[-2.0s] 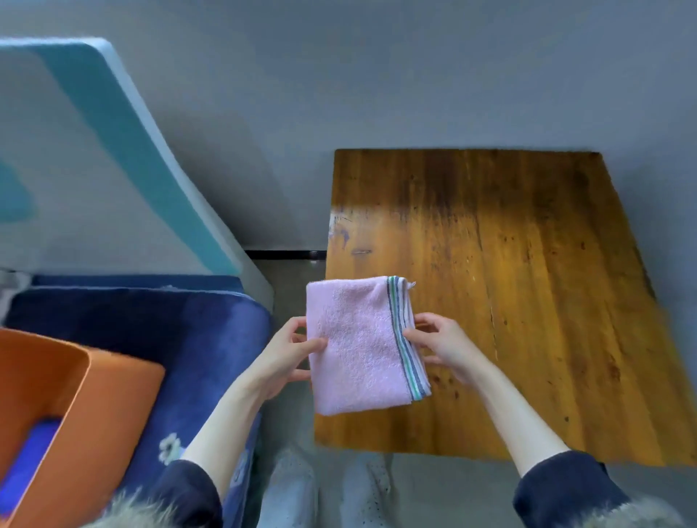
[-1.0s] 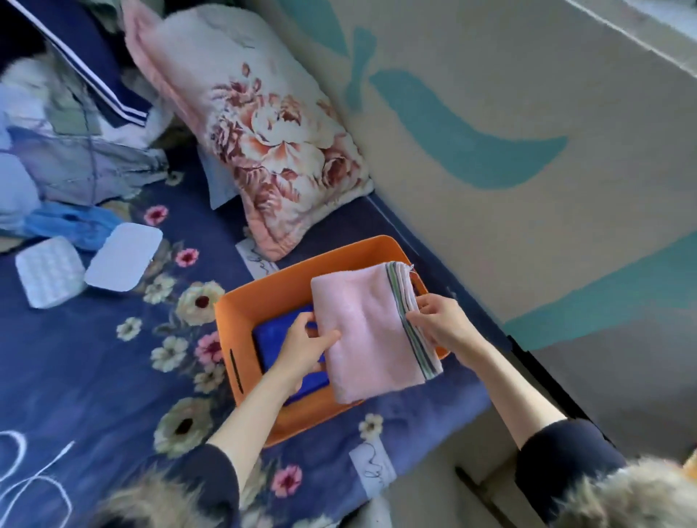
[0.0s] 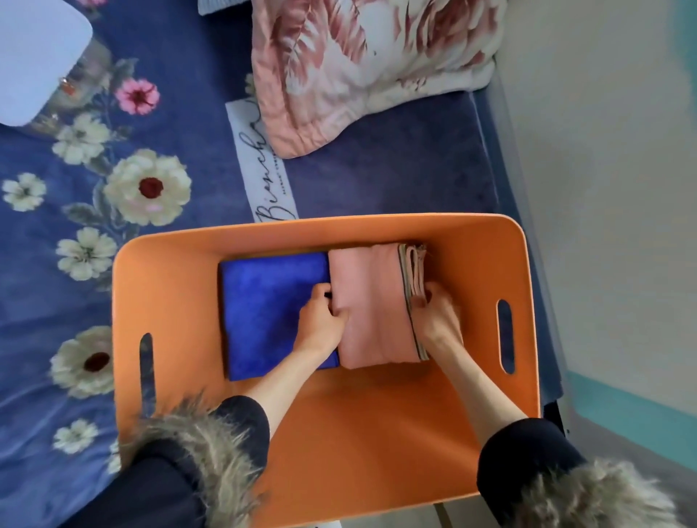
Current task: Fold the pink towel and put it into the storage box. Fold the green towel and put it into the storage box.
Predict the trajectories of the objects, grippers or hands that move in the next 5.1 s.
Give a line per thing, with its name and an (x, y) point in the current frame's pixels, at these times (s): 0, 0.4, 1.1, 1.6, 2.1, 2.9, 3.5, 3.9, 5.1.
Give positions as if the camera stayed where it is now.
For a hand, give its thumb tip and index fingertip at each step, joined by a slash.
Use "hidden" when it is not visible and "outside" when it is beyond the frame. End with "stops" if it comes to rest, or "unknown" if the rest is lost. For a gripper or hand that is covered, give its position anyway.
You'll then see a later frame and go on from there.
left hand: (347, 305)/(336, 286) (362, 351)/(370, 286) (348, 333)/(360, 281) outside/(535, 455) outside unknown
right hand: (420, 294)/(423, 280) (400, 320)/(393, 266) (402, 323)/(407, 276) outside/(661, 519) outside unknown

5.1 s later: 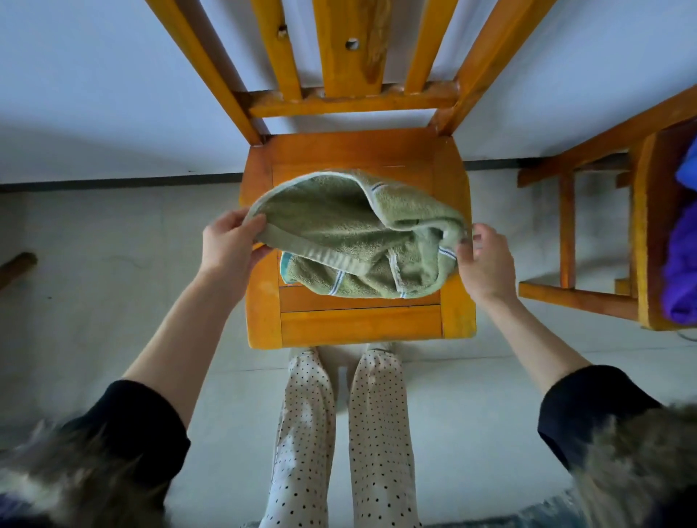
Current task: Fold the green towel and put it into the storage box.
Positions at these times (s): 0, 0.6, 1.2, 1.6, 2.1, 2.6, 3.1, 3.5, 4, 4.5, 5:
green striped towel: (359, 234) (362, 235) (368, 288) (366, 294) (330, 314) hidden hidden hidden hidden hidden hidden
left hand: (263, 218)/(267, 212) (340, 311)/(352, 265) (373, 254)/(372, 240) (364, 268)/(363, 267) (332, 187)/(335, 206) unknown
right hand: (457, 238)/(468, 228) (422, 269)/(421, 260) (409, 252)/(392, 244) (401, 259)/(388, 251) (324, 267)/(341, 233) outside unknown

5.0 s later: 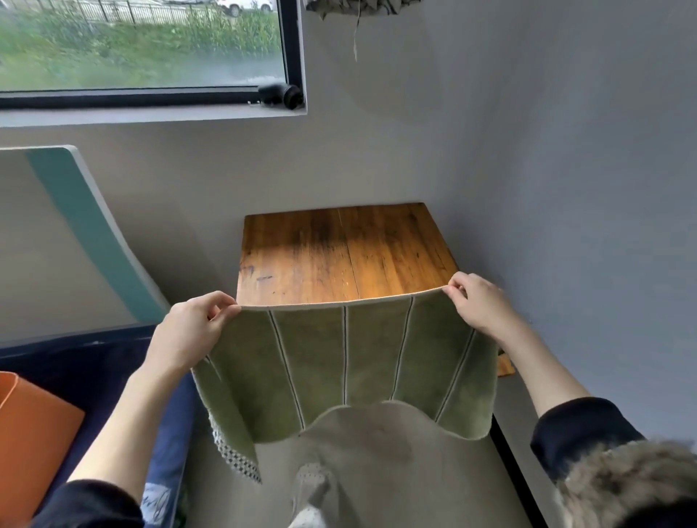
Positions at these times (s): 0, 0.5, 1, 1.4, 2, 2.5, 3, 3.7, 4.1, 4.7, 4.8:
green striped towel: (348, 359) (340, 312) (335, 311) (335, 314) (326, 306) (329, 313) (329, 313) (318, 309) (322, 298) (351, 309) (360, 314)
left hand: (238, 303)/(239, 308) (264, 252)/(259, 258) (261, 291)/(257, 287) (254, 285)/(250, 282) (254, 271)/(253, 263) (286, 284)/(281, 270) (372, 315)/(373, 302) (375, 287)/(372, 285) (400, 291)/(416, 285) (404, 294)/(433, 302) (411, 297)/(433, 307)
right hand: (445, 284)/(449, 292) (397, 238)/(403, 241) (340, 283)/(342, 272) (316, 320)/(324, 289) (316, 321)/(326, 285) (327, 301)/(333, 282) (416, 321)/(427, 314) (386, 325)/(384, 320) (405, 324)/(417, 326) (434, 318)/(437, 318) (442, 317)/(443, 316)

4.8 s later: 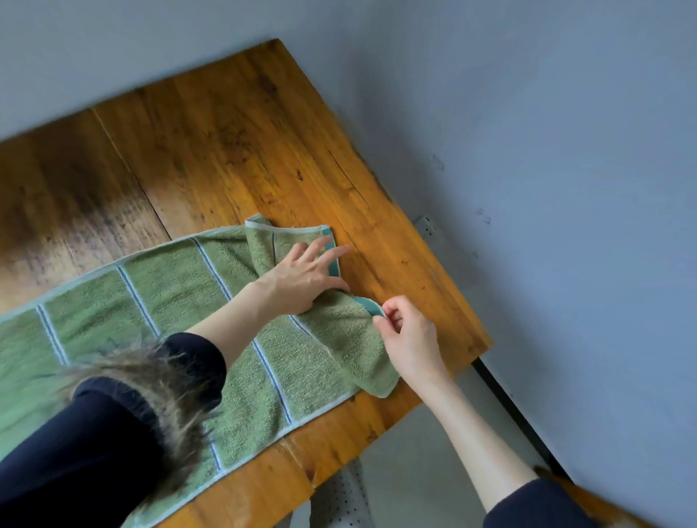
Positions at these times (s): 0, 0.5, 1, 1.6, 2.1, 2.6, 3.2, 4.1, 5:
green striped towel: (231, 354) (234, 354) (254, 326) (227, 337) (42, 479) (111, 425) (148, 392) (160, 400) (131, 416)
left hand: (312, 278)/(355, 279) (322, 275)/(329, 269) (315, 182)/(319, 178) (252, 150)/(260, 148) outside outside outside outside outside
right hand: (376, 315)/(379, 317) (369, 350)/(374, 350) (473, 254)/(480, 268) (448, 237)/(460, 252) (99, 489)/(123, 494) outside outside/(106, 491) outside/(241, 524) outside

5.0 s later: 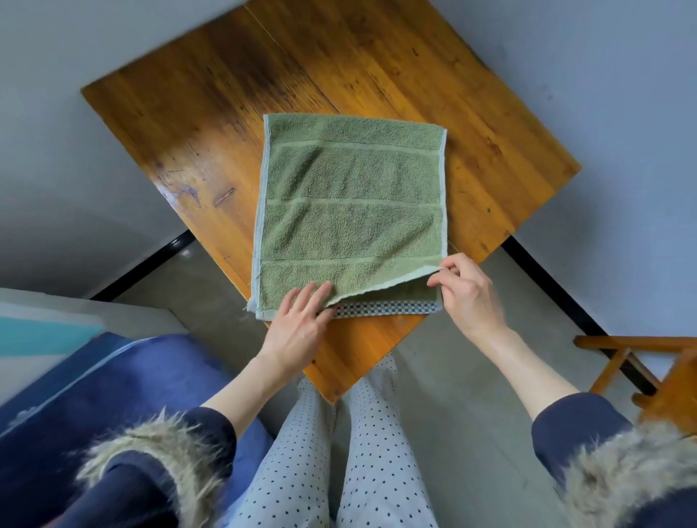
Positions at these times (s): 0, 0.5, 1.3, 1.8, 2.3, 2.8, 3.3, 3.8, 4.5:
green striped towel: (352, 214) (353, 215) (355, 206) (401, 155) (410, 154) (419, 52) (348, 115) outside (346, 266)
left hand: (309, 335)/(322, 318) (261, 315)/(267, 310) (260, 281)/(262, 279) outside/(199, 20) outside unknown
right hand: (446, 283)/(435, 283) (446, 325)/(436, 299) (454, 286)/(449, 285) (636, 98)/(651, 93) outside outside outside outside (475, 244)/(465, 247)

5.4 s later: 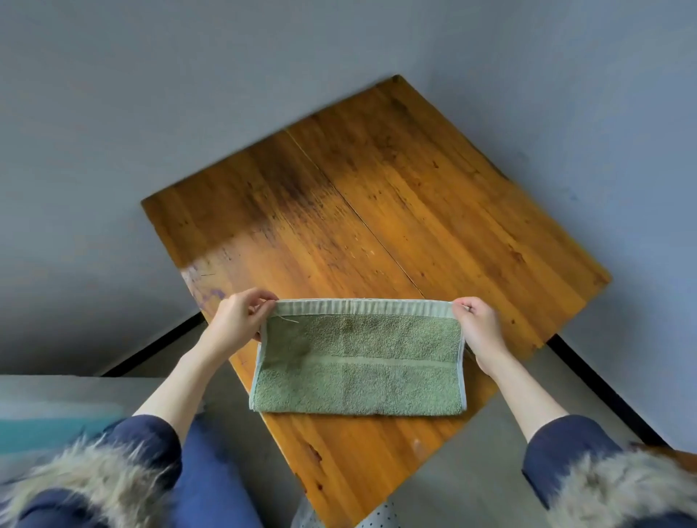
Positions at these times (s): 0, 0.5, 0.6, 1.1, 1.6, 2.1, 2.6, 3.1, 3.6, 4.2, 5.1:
green striped towel: (359, 357) (358, 358) (358, 358) (358, 356) (358, 358) (357, 361) (357, 361) (357, 361) (358, 361) (333, 322) (376, 316)
left hand: (271, 301)/(275, 304) (273, 315)/(262, 324) (273, 333)/(268, 351) (264, 353)/(262, 375) (261, 367)/(252, 369) (332, 347)/(328, 318) (298, 380)/(298, 349) (269, 397)/(241, 375) (267, 397)/(251, 428) (242, 329)/(239, 347) (384, 392)/(388, 356)
right hand: (454, 304)/(448, 303) (446, 310)/(449, 315) (446, 325)/(446, 336) (455, 346)/(460, 375) (463, 362)/(464, 371) (398, 336)/(406, 307) (419, 378)/(426, 350) (352, 426)/(351, 385) (344, 426)/(344, 386) (354, 378)/(353, 347) (427, 332)/(418, 350)

